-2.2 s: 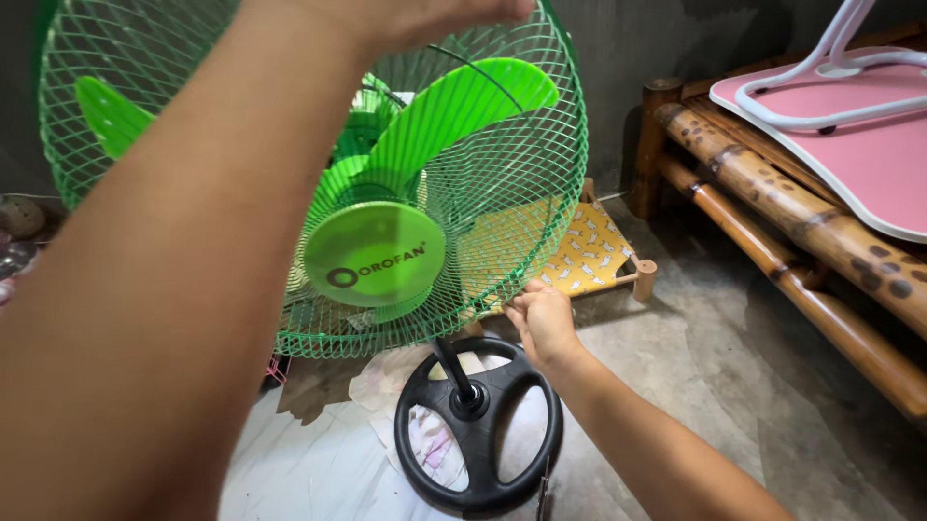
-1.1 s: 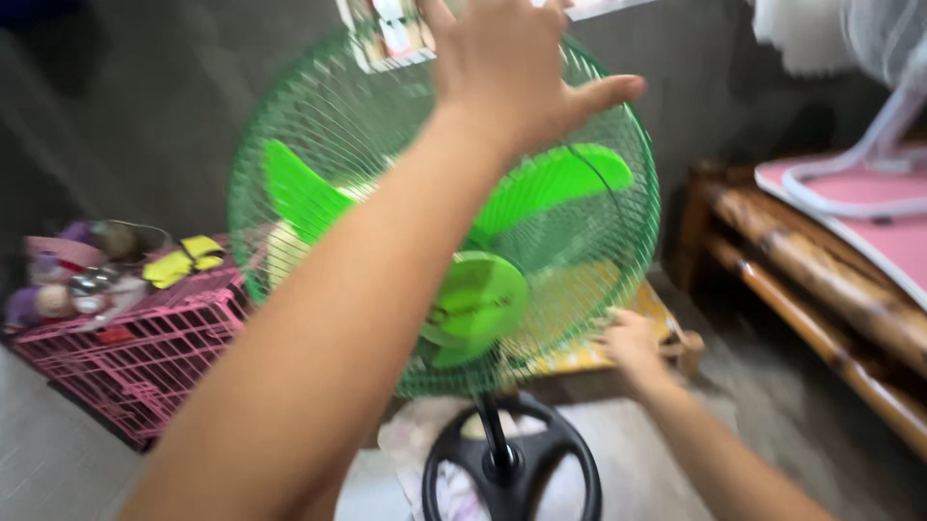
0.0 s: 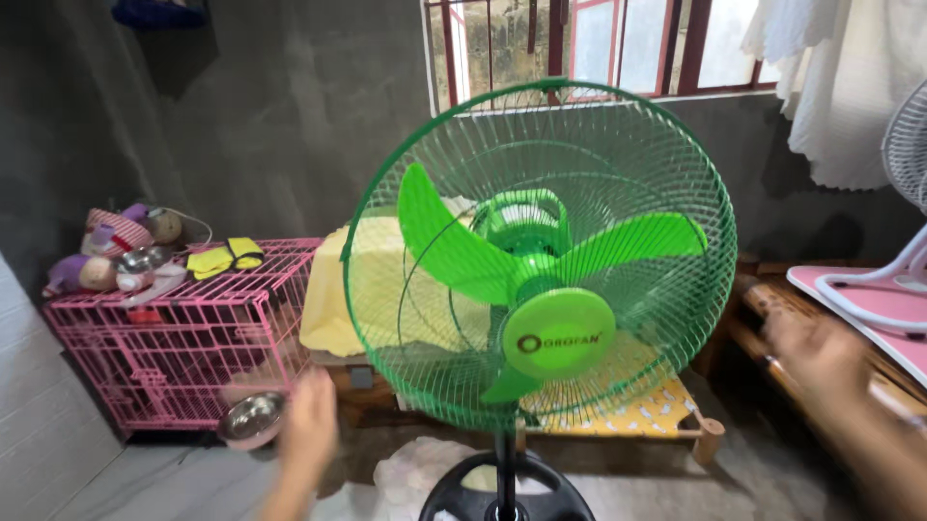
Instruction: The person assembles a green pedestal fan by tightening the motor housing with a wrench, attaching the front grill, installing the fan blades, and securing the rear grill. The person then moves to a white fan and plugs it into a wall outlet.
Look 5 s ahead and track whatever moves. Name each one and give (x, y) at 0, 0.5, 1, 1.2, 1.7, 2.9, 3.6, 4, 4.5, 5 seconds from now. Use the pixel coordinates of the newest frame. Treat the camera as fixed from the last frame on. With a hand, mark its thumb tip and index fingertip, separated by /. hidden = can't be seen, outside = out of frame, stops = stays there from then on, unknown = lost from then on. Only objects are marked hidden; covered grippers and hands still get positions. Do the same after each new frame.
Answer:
green pedestal fan: (539, 289) (550, 340) (562, 363) (560, 355) (551, 319) (518, 472) stops
left hand: (334, 373)/(333, 373) (468, 138)/(521, 198) (437, 198)/(483, 245) (448, 251)/(460, 266) (339, 338)/(394, 318) outside outside outside outside outside
right hand: (783, 325)/(786, 324) (557, 160)/(556, 188) (614, 197)/(595, 230) (609, 218)/(598, 254) (766, 276)/(713, 274) outside outside outside outside outside

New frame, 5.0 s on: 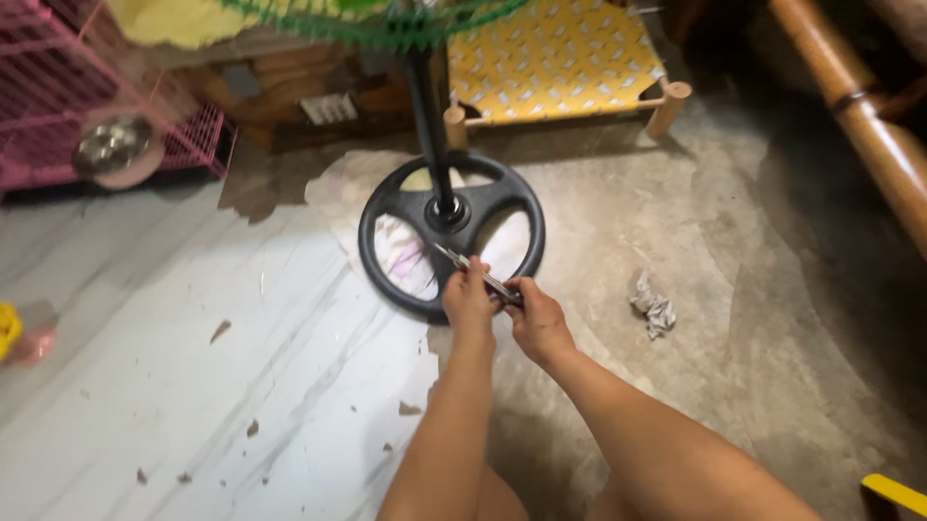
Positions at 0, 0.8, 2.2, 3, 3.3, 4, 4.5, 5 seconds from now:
slim metal tool with red label: (481, 276) (362, 319) (338, 412) outside outside outside hidden hidden
left hand: (481, 266)/(485, 268) (457, 334)/(450, 326) outside outside outside outside outside outside
right hand: (508, 306)/(511, 287) (443, 309)/(440, 291) (375, 411)/(405, 387) (93, 503)/(107, 439) outside outside outside outside

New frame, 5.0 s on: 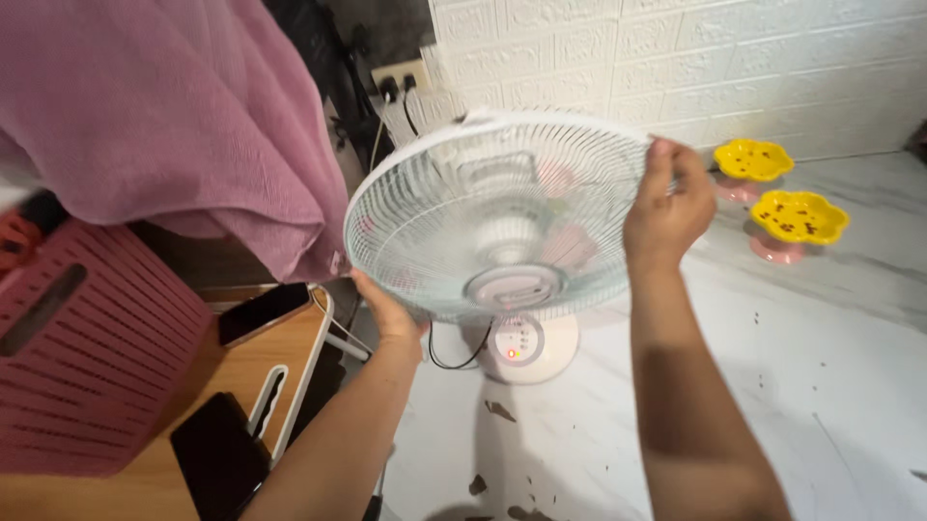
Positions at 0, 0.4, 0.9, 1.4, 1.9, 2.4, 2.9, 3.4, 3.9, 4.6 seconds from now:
white fan: (507, 229) (512, 238) (540, 260) (494, 248) (506, 223) (525, 233) (518, 216) (530, 184) (528, 198) (536, 199)
black power plug with cord: (410, 82) (410, 82) (410, 82) (410, 82) (402, 90) (403, 81) (421, 106) hidden hidden hidden
left hand: (350, 268)/(380, 265) (325, 184)/(346, 176) (410, 158)/(415, 162) (427, 128)/(419, 123) (420, 130)/(413, 124) (418, 125)/(412, 131) (427, 154)/(421, 158) (463, 195)/(465, 203) (402, 267)/(433, 254) (407, 260)/(443, 262)
right hand: (659, 145)/(653, 147) (658, 169)/(656, 169) (717, 199)/(707, 203) (579, 146)/(574, 137) (563, 183)/(542, 168) (579, 247)/(554, 222) (573, 219)/(537, 184) (546, 159)/(557, 120) (558, 111)/(588, 100) (623, 89)/(633, 93)

